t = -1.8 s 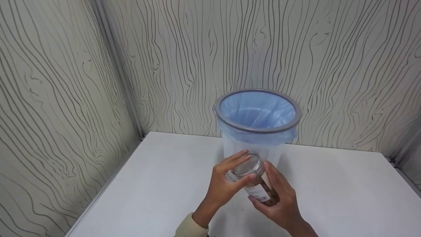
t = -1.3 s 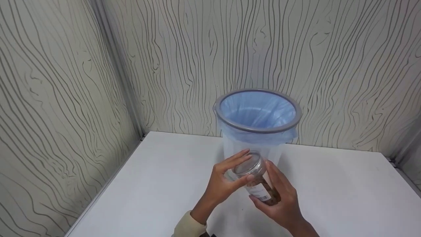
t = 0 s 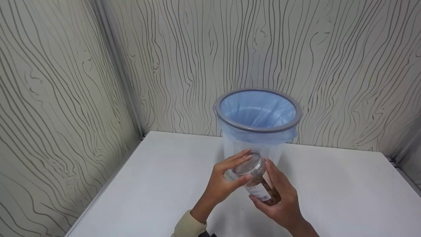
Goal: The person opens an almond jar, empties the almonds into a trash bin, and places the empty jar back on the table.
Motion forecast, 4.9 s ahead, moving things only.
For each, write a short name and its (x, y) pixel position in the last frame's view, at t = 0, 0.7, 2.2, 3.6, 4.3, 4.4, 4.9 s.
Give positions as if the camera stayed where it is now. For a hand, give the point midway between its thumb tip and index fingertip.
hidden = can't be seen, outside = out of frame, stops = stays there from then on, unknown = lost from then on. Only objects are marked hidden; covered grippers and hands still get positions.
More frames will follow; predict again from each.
clear round jar lid: (249, 163) (248, 163) hidden (239, 161) (236, 159) stops

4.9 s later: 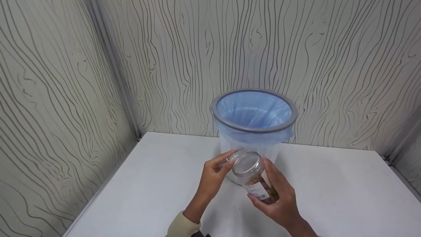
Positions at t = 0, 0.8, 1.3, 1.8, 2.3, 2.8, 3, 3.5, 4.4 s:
clear round jar lid: (232, 159) (229, 159) (227, 160) (226, 161) (225, 162) (224, 163) stops
left hand: (240, 161) (234, 163) (232, 162) (230, 162) (229, 163) stops

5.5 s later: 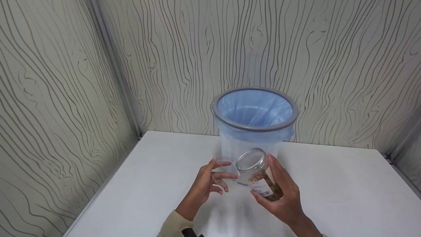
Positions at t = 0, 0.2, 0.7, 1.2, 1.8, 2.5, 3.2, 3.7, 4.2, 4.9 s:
clear round jar lid: (226, 170) (227, 172) (229, 178) (232, 183) (234, 188) (233, 190) (232, 192) stops
left hand: (230, 166) (231, 168) (234, 172) (236, 176) (238, 180) (238, 182) (237, 185) stops

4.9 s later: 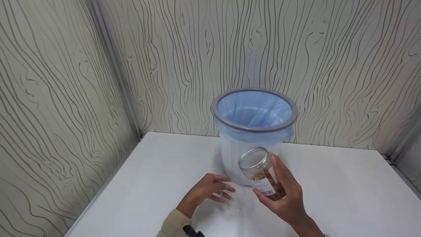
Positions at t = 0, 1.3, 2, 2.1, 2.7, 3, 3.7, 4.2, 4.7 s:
clear round jar lid: (232, 196) (232, 198) (231, 199) (231, 199) (230, 201) (230, 201) (229, 205) stops
left hand: (236, 188) (235, 191) (235, 193) (235, 193) (234, 194) (233, 195) (230, 197) stops

